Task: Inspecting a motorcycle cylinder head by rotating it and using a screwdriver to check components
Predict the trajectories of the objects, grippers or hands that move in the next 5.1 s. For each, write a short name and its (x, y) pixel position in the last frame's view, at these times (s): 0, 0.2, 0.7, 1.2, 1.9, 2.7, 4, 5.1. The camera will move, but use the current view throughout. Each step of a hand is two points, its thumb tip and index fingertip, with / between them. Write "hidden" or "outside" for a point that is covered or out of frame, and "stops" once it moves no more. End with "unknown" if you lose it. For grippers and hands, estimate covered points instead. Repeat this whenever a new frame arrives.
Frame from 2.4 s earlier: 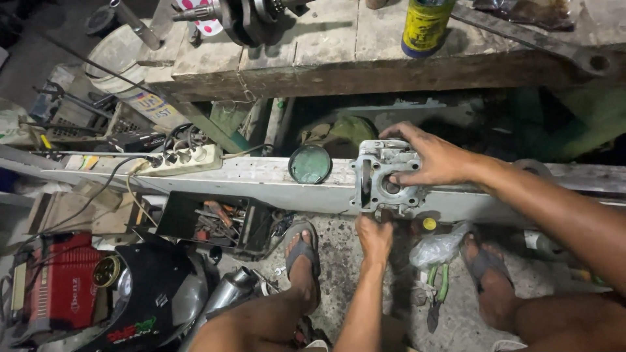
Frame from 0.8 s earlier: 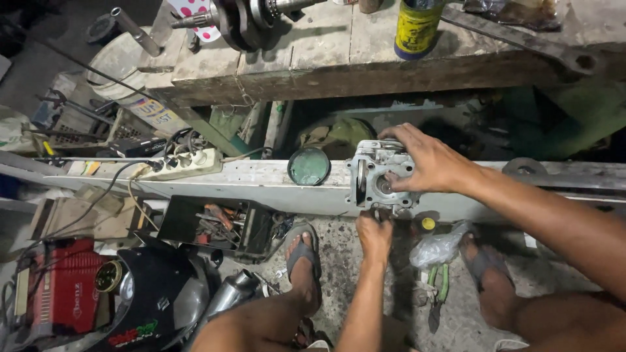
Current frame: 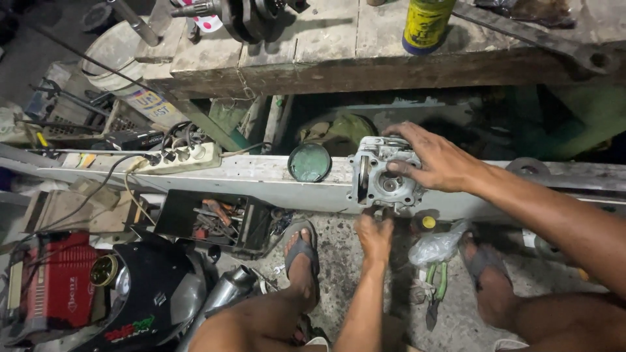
silver motorcycle cylinder head: (386, 176) (386, 176) (391, 179) (395, 182) (382, 187) (393, 165) (403, 166) (393, 171)
dark-handled screwdriver: (378, 214) (378, 214) (373, 212) (395, 236) (395, 236) hidden (407, 217) (402, 223)
left hand: (388, 219)/(377, 214) (387, 219)/(379, 215) (370, 213)/(365, 207) (336, 196)/(327, 187) (362, 184)/(352, 164) (366, 167)/(356, 147) (378, 186)/(363, 143) (365, 157)/(366, 143)
right hand: (387, 166)/(385, 135) (388, 166)/(385, 138) (389, 168)/(388, 142) (401, 164)/(394, 140) (385, 169)/(380, 154) (435, 212)/(429, 210) (400, 213)/(402, 211) (393, 224)/(394, 223)

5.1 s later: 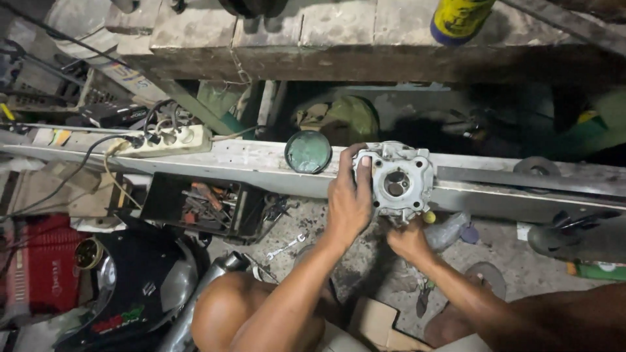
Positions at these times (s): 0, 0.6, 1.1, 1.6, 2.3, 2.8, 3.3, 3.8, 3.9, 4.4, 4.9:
right hand: (386, 220)/(388, 219) (391, 216)/(391, 218) (394, 217)/(394, 221) (395, 218)/(394, 224) (392, 220)/(399, 230) (391, 218)/(399, 227) (393, 218)/(400, 226) (387, 221)/(392, 224) (388, 220)/(392, 218) (390, 219)/(391, 222) (389, 227)/(394, 228)

